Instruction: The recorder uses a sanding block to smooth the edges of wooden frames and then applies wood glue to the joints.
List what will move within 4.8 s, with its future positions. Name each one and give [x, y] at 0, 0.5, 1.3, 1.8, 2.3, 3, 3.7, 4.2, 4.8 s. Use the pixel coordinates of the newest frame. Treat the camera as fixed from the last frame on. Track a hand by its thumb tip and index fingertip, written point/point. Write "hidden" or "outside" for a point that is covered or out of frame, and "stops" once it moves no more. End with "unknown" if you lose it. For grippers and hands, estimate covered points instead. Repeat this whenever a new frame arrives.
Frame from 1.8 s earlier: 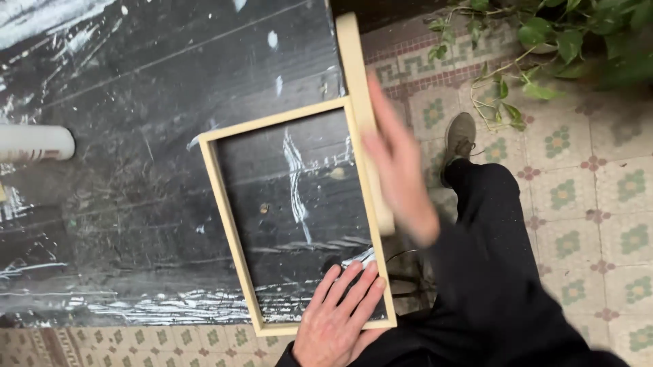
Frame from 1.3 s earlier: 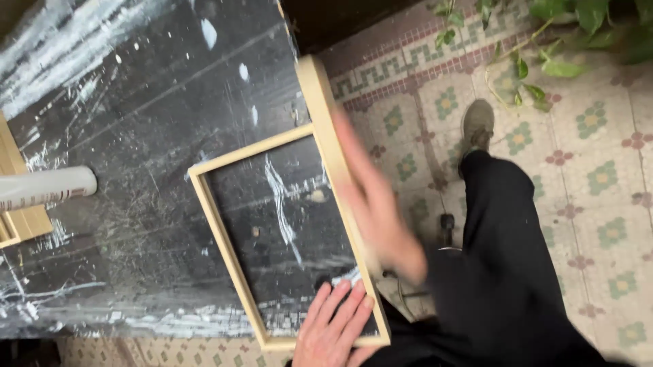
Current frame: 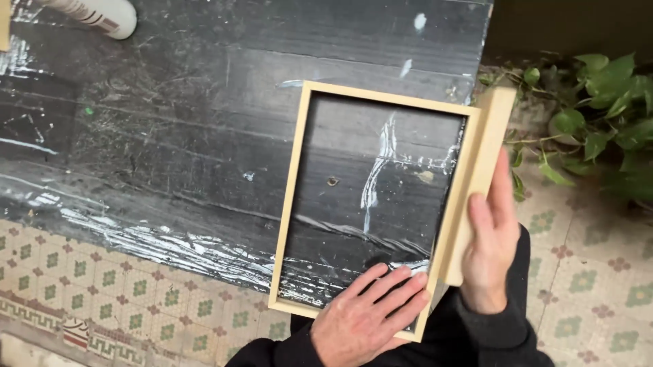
light wooden rectangular frame: [371, 207] [367, 196] [359, 175] [372, 173] [366, 175] [362, 199] [363, 197] [366, 193] [366, 185]
long wooden sanding block: [482, 181] [481, 115] [450, 153] [435, 184] [431, 186] [423, 327] [433, 315] [438, 297] [448, 260]
left hand: [402, 333]/[424, 288] [400, 339]/[420, 288] [401, 318]/[424, 268] [401, 302]/[417, 257] [397, 300]/[413, 254] [404, 318]/[423, 274] [408, 320]/[424, 272] [406, 322]/[426, 270] [401, 318]/[428, 264]
right hand: [479, 176]/[507, 129] [480, 121]/[507, 73] [449, 161]/[465, 126] [432, 188]/[460, 152] [428, 194]/[456, 157] [418, 334]/[440, 294] [430, 331]/[457, 293] [434, 312]/[459, 274] [444, 279]/[471, 235]

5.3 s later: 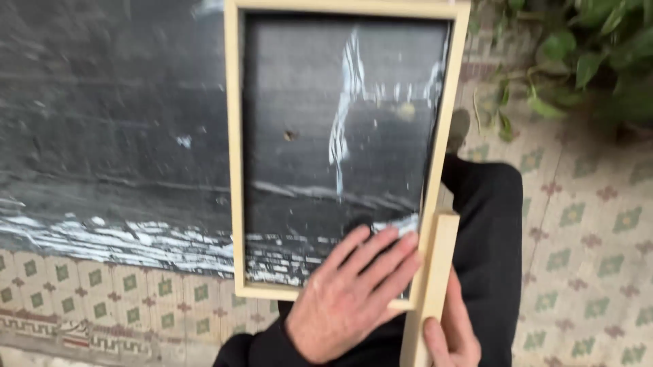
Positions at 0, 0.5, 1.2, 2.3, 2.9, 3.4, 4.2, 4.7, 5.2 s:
light wooden rectangular frame: [339, 153] [338, 170] [338, 167] [342, 169] [331, 167] [336, 160] [343, 154] [334, 169] [319, 170]
long wooden sanding block: [433, 301] [446, 256] [483, 45] [444, 223] [463, 75] [473, 41] [441, 254] [442, 195] [431, 163]
left hand: [405, 306]/[418, 248] [396, 318]/[414, 265] [392, 324]/[415, 263] [394, 318]/[408, 256] [389, 316]/[404, 260] [392, 314]/[408, 256] [391, 304]/[410, 242] [399, 306]/[409, 245] [397, 309]/[401, 247]
right hand: [430, 313]/[449, 265] [443, 257]/[465, 209] [462, 82]/[508, 5] [434, 221]/[472, 164] [451, 97]/[494, 19] [472, 65]/outside [433, 263]/[466, 215] [433, 217]/[470, 166] [424, 175]/[451, 131]

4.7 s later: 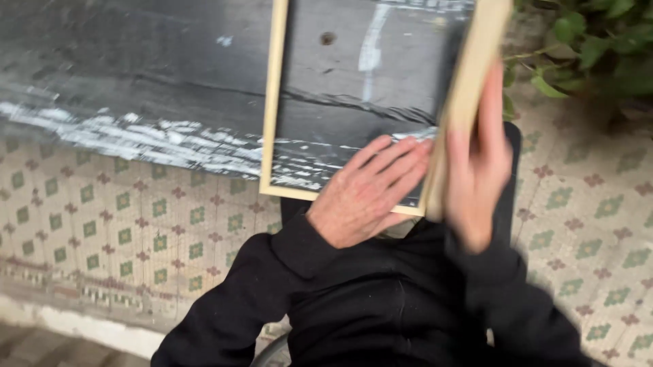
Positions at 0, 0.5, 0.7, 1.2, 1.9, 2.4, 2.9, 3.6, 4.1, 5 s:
light wooden rectangular frame: [365, 80] [353, 76] [358, 74] [361, 66] [363, 88] [340, 89] [324, 97] [394, 75] [333, 56] hidden
long wooden sanding block: [465, 102] [458, 70] [461, 70] [480, 7] [522, 65] [472, 193] [463, 200] [481, 194] [489, 189] [468, 194]
left hand: [412, 220]/[430, 152] [410, 220]/[422, 155] [405, 217]/[422, 155] [404, 220]/[425, 157] [401, 228]/[420, 160] [400, 242]/[409, 179] [395, 238]/[405, 226] [431, 58]/outside [361, 215]/[381, 210] unknown
right hand: [455, 121]/[494, 74] [450, 84]/[481, 36] [446, 111]/[481, 57] [477, 15]/outside [547, 33]/[547, 37] [478, 196]/[485, 170] [465, 201]/[471, 173] [485, 197]/[491, 167] [490, 198]/[503, 165] [471, 203]/[484, 171]

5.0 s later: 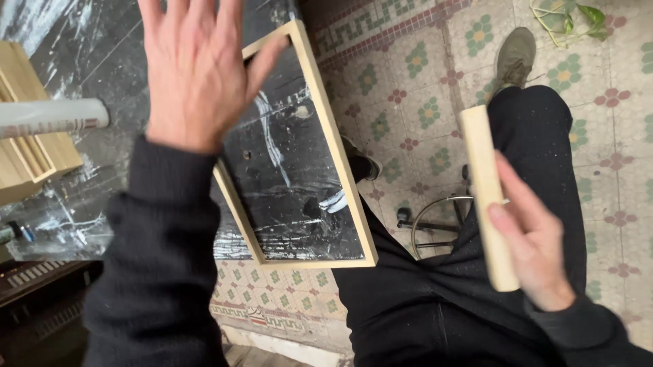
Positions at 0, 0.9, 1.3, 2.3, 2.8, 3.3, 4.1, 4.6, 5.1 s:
light wooden rectangular frame: hidden [276, 150] [276, 149] [269, 143] [280, 148] [286, 147] [302, 155] stops
long wooden sanding block: [488, 198] [367, 206] [377, 231] [376, 224] [390, 227] [391, 237] [338, 30] [342, 45] [341, 30]
right hand: [493, 209]/[504, 163] [368, 222]/[371, 173] [377, 236]/[375, 189] [373, 225]/[380, 173] [389, 230]/[401, 182] [391, 237]/[409, 188] [326, 35]/outside [335, 61]/outside [333, 49]/outside

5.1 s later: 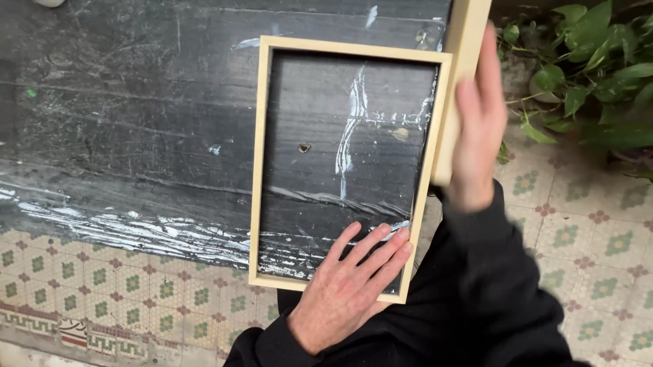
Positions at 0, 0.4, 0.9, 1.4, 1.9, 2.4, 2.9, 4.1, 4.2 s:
light wooden rectangular frame: [347, 168] [334, 170] [334, 177] [334, 180] [369, 200] outside outside outside outside
long wooden sanding block: [459, 82] [439, 107] [433, 120] [429, 128] [505, 143] [398, 104] [385, 123] hidden hidden
left hand: [385, 305]/[408, 243] [386, 306]/[406, 239] [385, 308]/[400, 240] [385, 313]/[402, 250] [400, 352]/[420, 335] outside outside outside outside
right hand: [457, 97]/[480, 46] [439, 129]/[465, 84] [431, 163]/[450, 120] [435, 158]/[455, 113] [515, 160]/[548, 118] [428, 233]/[421, 192] [375, 217]/[354, 182] [372, 269]/[355, 261] [331, 262]/[311, 251]

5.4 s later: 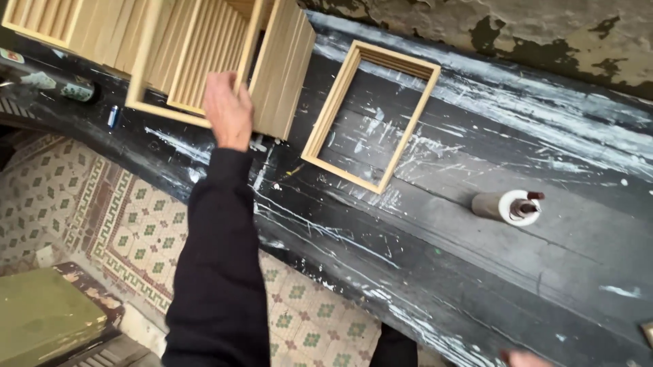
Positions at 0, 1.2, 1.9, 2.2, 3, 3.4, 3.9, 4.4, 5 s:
light wooden rectangular frame: [199, 43] [494, 336] outside outside outside outside outside outside outside
white glue bottle with brown nozzle: [508, 207] outside outside outside outside outside outside outside outside
left hand: [242, 84]/[233, 76] [432, 358]/[434, 350] outside outside outside outside outside outside outside
right hand: [540, 353]/[511, 344] outside outside outside outside outside outside outside outside

